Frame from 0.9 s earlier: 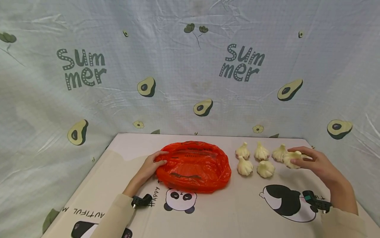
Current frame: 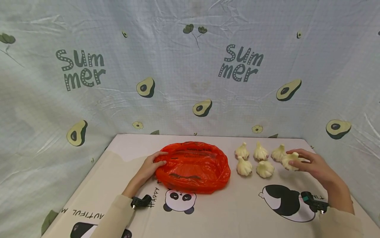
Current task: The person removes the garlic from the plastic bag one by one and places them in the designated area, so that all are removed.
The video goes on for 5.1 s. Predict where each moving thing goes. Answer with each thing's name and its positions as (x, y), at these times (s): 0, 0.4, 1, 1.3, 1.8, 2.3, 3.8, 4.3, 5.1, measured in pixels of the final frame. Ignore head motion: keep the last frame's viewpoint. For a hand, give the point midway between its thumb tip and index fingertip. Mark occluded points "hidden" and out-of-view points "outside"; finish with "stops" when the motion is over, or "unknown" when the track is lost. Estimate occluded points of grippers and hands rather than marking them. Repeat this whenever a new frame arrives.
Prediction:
white garlic bulb: (290, 162) (289, 163) (287, 167) (287, 168) (287, 169) (286, 169) stops
right hand: (286, 157) (286, 159) (283, 162) (282, 163) stops

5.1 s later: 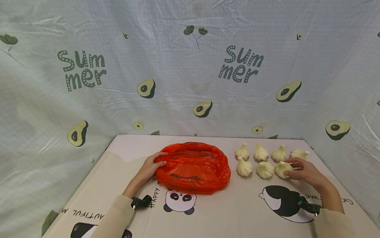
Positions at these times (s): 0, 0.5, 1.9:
right hand: (282, 167) (282, 167) (284, 158)

